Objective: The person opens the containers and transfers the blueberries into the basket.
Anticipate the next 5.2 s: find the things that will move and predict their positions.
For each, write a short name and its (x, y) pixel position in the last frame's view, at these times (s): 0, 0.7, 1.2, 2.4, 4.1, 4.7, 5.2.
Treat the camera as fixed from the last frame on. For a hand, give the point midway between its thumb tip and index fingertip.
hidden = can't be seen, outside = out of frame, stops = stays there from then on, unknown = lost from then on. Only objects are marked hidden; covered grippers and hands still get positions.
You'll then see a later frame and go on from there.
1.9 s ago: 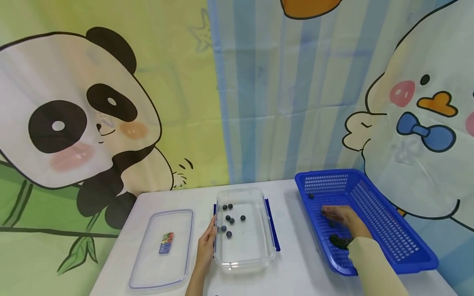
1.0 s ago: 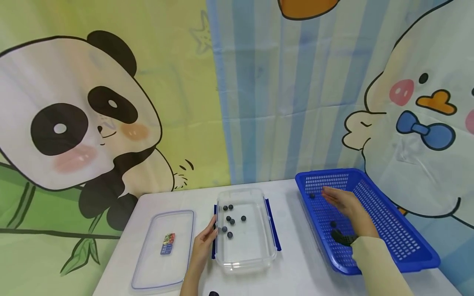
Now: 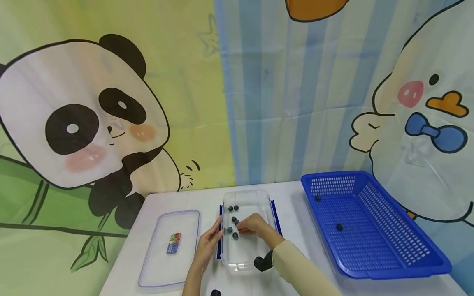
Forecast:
blueberry: (236, 236) (236, 236) (234, 237) (261, 203) (321, 212) hidden hidden
right hand: (236, 229) (235, 234) (232, 236) (262, 202) (309, 191) (231, 219) (227, 224)

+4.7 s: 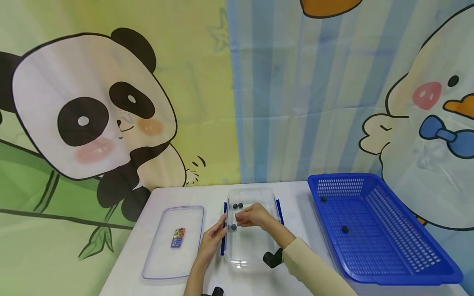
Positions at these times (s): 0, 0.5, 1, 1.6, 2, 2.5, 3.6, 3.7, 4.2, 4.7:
blueberry: (233, 227) (233, 227) (233, 227) (233, 227) (234, 227) (232, 225) (338, 199) (342, 204) (344, 215) (336, 214)
right hand: (235, 216) (232, 222) (236, 222) (236, 224) (233, 226) (231, 224) (337, 199) (341, 205) (344, 217) (339, 204)

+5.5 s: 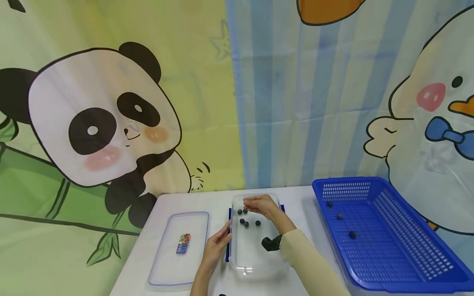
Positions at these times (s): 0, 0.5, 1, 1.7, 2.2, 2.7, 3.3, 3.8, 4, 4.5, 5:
blueberry: (247, 224) (247, 224) (244, 224) (240, 224) (240, 218) (279, 194) (342, 208) (341, 226) (338, 230) hidden hidden
right hand: (244, 201) (242, 216) (240, 220) (237, 223) (239, 216) (280, 192) (343, 210) (342, 224) (341, 221) (303, 192) (251, 205)

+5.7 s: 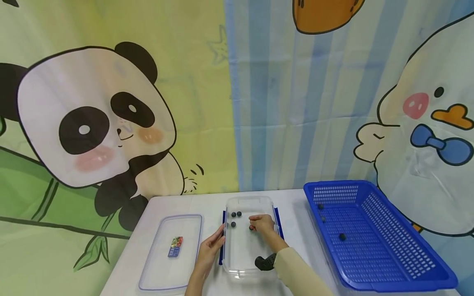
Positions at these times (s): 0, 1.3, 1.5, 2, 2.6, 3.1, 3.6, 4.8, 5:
blueberry: (252, 227) (248, 226) (245, 221) (283, 184) (337, 215) (335, 224) (329, 223) stops
right hand: (249, 222) (245, 225) (243, 220) (282, 183) (336, 215) (332, 223) unknown

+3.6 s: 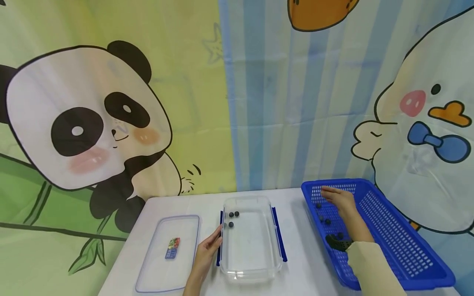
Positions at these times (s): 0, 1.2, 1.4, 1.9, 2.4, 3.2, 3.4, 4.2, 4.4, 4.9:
blueberry: (231, 224) (231, 224) (231, 224) (229, 224) (237, 205) (315, 197) (328, 204) (336, 219) stops

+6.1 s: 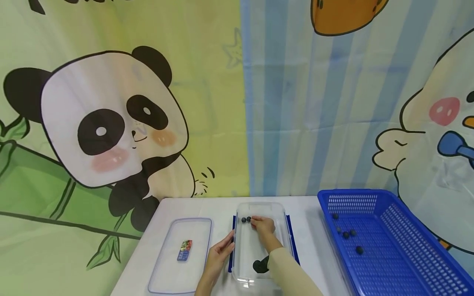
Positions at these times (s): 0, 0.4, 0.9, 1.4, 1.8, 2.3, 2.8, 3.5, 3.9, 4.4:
blueberry: (249, 219) (248, 217) (248, 219) (247, 219) (247, 219) (248, 219) (259, 203) (357, 219) (358, 238) (348, 243)
right hand: (250, 220) (249, 218) (247, 218) (246, 218) (245, 218) (247, 218) (262, 203) (356, 220) (360, 240) (357, 236)

